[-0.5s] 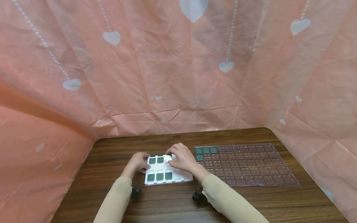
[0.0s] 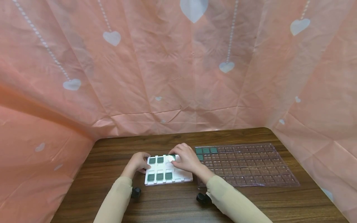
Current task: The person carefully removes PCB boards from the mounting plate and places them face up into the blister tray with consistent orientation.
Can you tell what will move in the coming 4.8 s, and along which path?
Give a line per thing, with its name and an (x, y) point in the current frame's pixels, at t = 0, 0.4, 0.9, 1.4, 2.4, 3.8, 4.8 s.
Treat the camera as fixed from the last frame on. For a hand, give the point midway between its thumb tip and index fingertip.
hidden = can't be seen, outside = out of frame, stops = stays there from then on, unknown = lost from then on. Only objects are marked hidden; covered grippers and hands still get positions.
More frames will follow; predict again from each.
small green square PCB: (171, 158) (176, 156) (179, 155) (187, 154) (201, 151) (209, 155) (208, 156)
right hand: (174, 158) (177, 157) (181, 156) (189, 155) (204, 151) (210, 155) (210, 156)

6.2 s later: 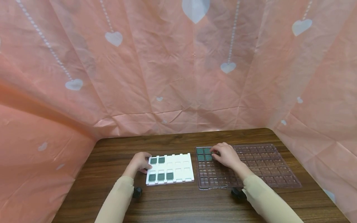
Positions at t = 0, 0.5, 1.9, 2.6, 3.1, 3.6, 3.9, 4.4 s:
right hand: (214, 154) (215, 153) (198, 157) (188, 162) (181, 167) (175, 173) (172, 174) (172, 175)

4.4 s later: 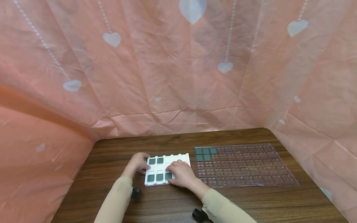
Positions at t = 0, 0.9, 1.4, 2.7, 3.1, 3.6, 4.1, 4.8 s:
small green square PCB: (168, 176) (168, 176) (168, 175) (171, 171) (173, 170) (177, 168) (183, 166) (195, 161)
right hand: (171, 175) (171, 176) (171, 176) (174, 172) (176, 171) (179, 168) (185, 167) (196, 162)

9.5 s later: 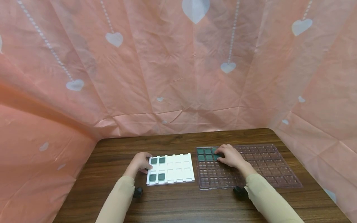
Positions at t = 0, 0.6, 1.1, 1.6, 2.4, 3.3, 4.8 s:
right hand: (219, 156) (221, 153) (220, 153) (213, 153) (200, 157) (185, 161) (167, 157)

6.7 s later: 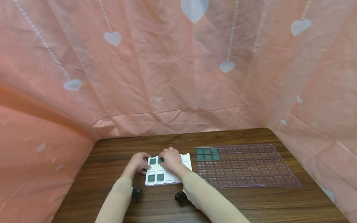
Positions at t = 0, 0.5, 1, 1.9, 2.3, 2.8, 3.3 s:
small green square PCB: (161, 160) (161, 160) (161, 160) (161, 158) (162, 157) (164, 157) (169, 157)
right hand: (163, 161) (163, 160) (163, 160) (162, 158) (164, 158) (166, 156) (171, 157)

